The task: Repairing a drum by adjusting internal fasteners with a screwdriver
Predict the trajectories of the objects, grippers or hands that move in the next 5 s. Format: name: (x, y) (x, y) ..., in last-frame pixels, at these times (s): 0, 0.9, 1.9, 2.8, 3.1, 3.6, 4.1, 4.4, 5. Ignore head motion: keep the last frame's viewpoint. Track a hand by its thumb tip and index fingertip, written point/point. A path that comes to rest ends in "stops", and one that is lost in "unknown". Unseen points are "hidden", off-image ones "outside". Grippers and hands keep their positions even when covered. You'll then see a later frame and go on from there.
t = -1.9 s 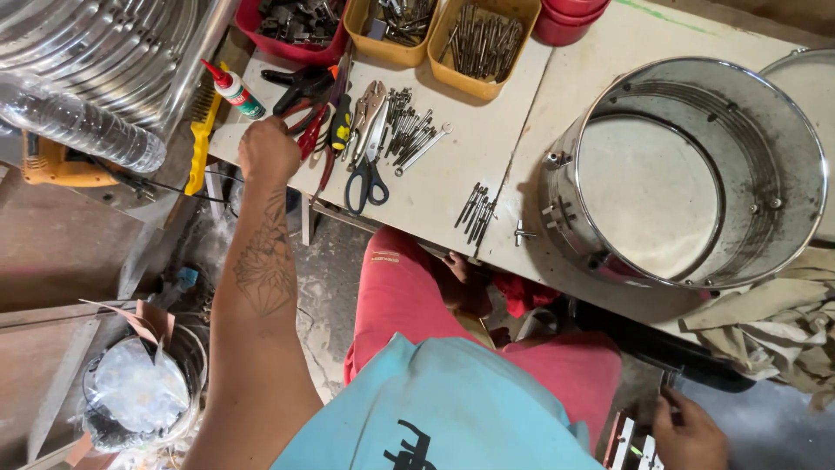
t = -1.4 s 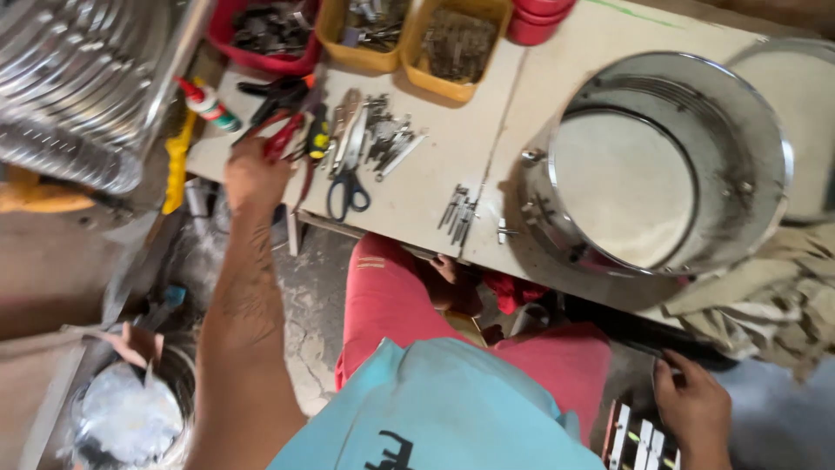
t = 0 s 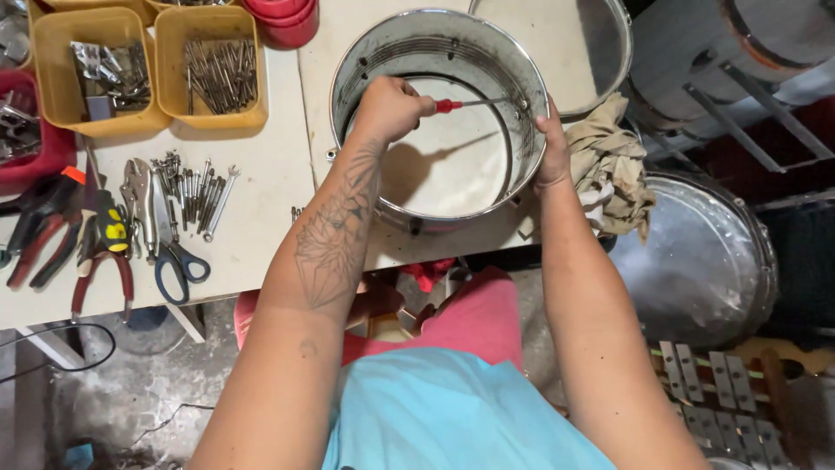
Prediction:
red-handled screwdriver: (455, 104) (462, 118) (457, 127) stops
left hand: (432, 106)/(422, 112) (428, 128)/(435, 113) (432, 147)/(438, 136) (435, 137)/(438, 128) (430, 136)/(424, 135) (439, 127)/(432, 133) (441, 125)/(436, 126) (432, 135)/(437, 132) (436, 143)/(438, 137)

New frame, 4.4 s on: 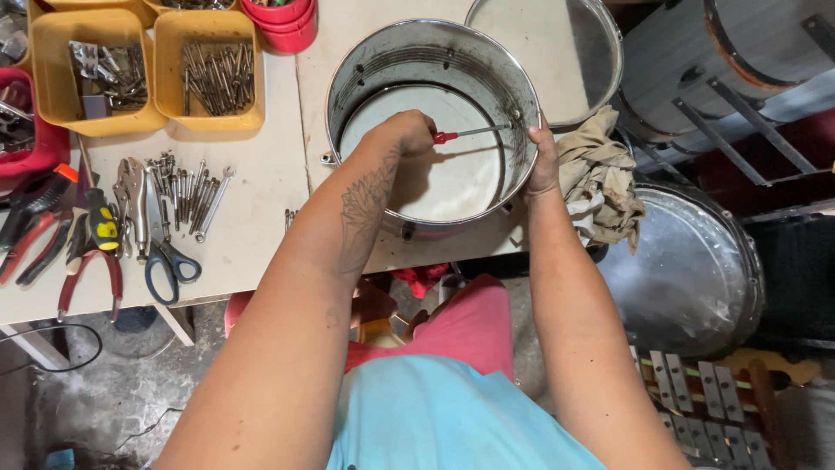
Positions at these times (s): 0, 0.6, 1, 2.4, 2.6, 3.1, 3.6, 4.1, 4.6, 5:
red-handled screwdriver: (451, 136) (451, 136) (451, 134) (456, 120) (456, 121) (456, 124) (457, 131) (455, 129) (409, 80) (412, 85)
left hand: (429, 142)/(434, 140) (432, 150)/(434, 144) (436, 148)/(436, 140) (443, 127)/(436, 127) (443, 129)/(435, 129) (439, 134)/(433, 133) (438, 140)/(438, 140) (436, 141)/(432, 143) (396, 103)/(395, 94) (395, 123)/(393, 104)
right hand: (530, 128)/(528, 95) (531, 126)/(528, 97) (529, 126)/(526, 95) (534, 126)/(529, 97) (533, 127)/(528, 97) (535, 127)/(529, 99) (534, 128)/(529, 101) (533, 128)/(530, 99) (535, 131)/(528, 102) (543, 133)/(541, 133)

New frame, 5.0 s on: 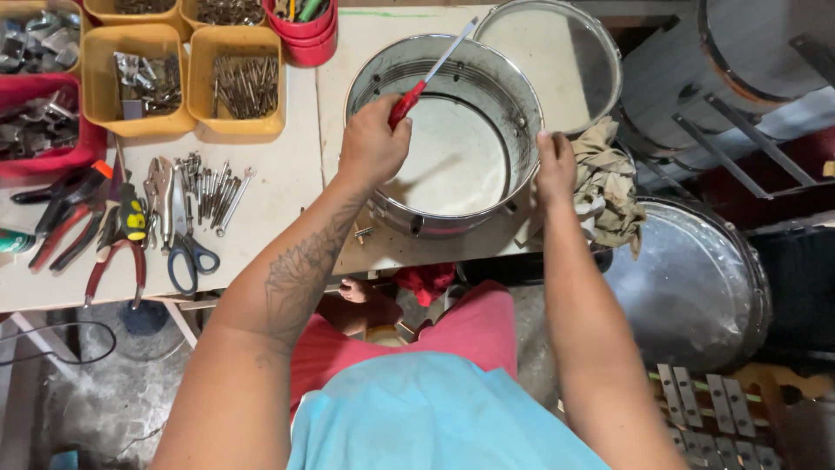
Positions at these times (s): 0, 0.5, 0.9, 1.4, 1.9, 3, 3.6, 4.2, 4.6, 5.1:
red-handled screwdriver: (421, 86) (429, 81) (471, 141) (476, 148) (477, 143) (475, 146) (473, 149) (472, 151) (472, 149) (470, 140)
metal drum shell: (445, 133) (457, 131) (466, 139) (460, 141) (459, 142) (458, 141) stops
left hand: (405, 121)/(404, 104) (416, 118)/(416, 91) (446, 152)/(449, 145) (460, 154)/(454, 152) (454, 152)/(458, 145) (446, 155)/(456, 147) (458, 160)/(457, 156) (457, 166)/(451, 162) (459, 168)/(453, 159) (458, 153)/(449, 145)
right hand: (543, 134)/(542, 135) (545, 143)/(559, 101) (563, 124)/(581, 109) (549, 147)/(552, 121) (555, 148)/(558, 123) (554, 146)/(559, 124) (554, 148)/(555, 123) (553, 147)/(554, 125) (551, 146)/(553, 124) (544, 142)/(546, 123)

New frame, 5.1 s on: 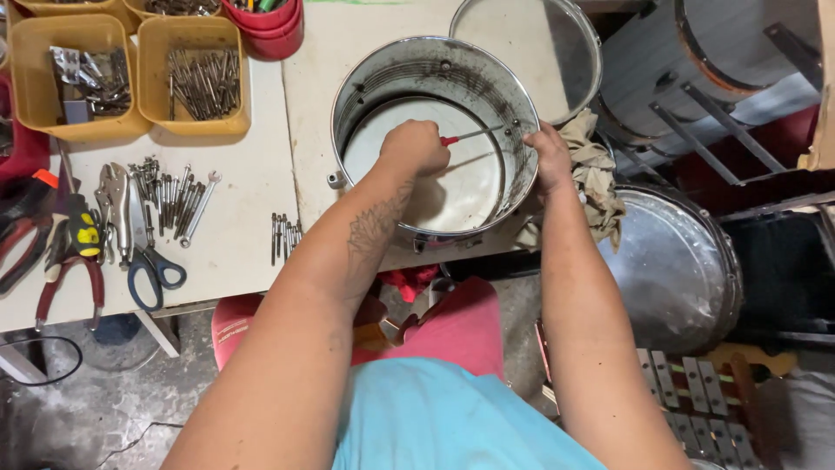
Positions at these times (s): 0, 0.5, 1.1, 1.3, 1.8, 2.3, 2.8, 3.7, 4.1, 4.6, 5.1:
left hand: (441, 154)/(431, 146) (451, 156)/(441, 155) (454, 153)/(440, 161) (455, 156)/(443, 167) (452, 151)/(442, 161) (456, 139)/(435, 153) (454, 145)/(436, 152) (426, 139)/(416, 141) (448, 154)/(438, 150) (428, 167)/(428, 160) (429, 164)/(428, 160)
right hand: (528, 140)/(529, 120) (532, 139)/(534, 121) (534, 139)/(535, 120) (536, 139)/(537, 121) (536, 140)/(536, 121) (529, 144)/(526, 130) (527, 143)/(524, 127) (529, 157)/(541, 133) (529, 125)/(529, 108) (532, 139)/(532, 112) (527, 135)/(521, 101)

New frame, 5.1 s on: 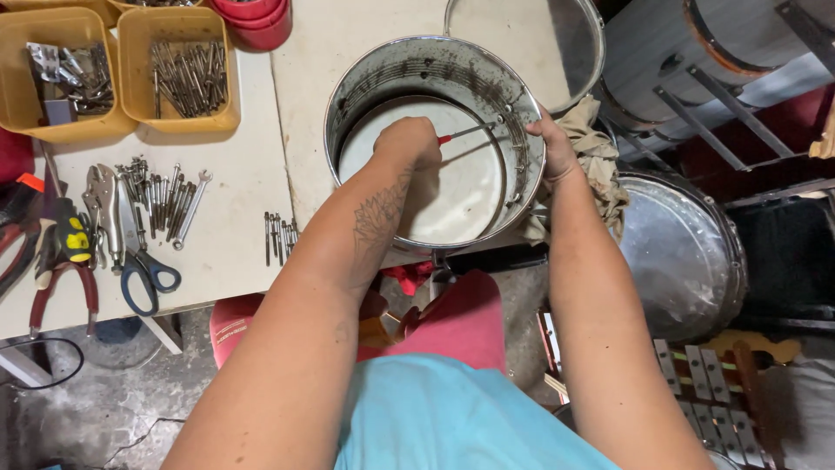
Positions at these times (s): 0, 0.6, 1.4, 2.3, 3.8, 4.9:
left hand: (423, 161)/(423, 155) (426, 157)/(425, 152) (438, 154)/(431, 154) (447, 165)/(434, 161) (425, 164)/(420, 156) (434, 165)/(424, 154)

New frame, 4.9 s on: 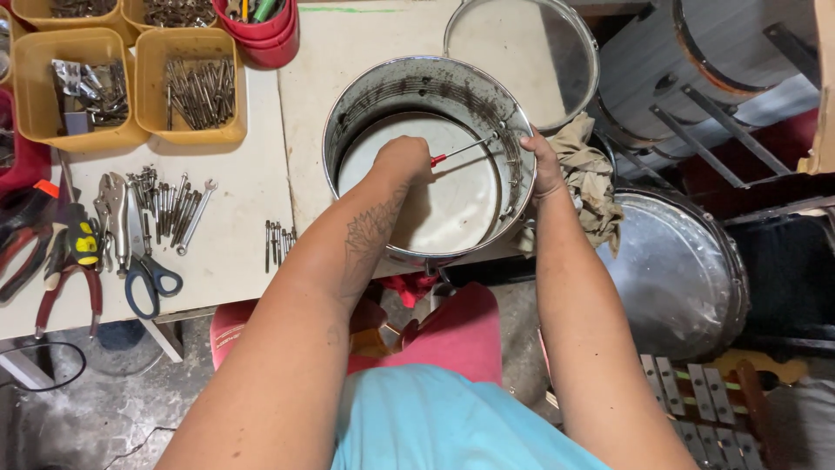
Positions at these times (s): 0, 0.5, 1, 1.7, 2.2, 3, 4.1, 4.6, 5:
left hand: (431, 175)/(422, 165) (432, 180)/(421, 167) (424, 193)/(418, 185) (430, 186)/(414, 174) (427, 177)/(418, 163) (431, 175)/(416, 162) (423, 178)/(422, 172) (427, 199)/(411, 189) (411, 192)/(408, 186)

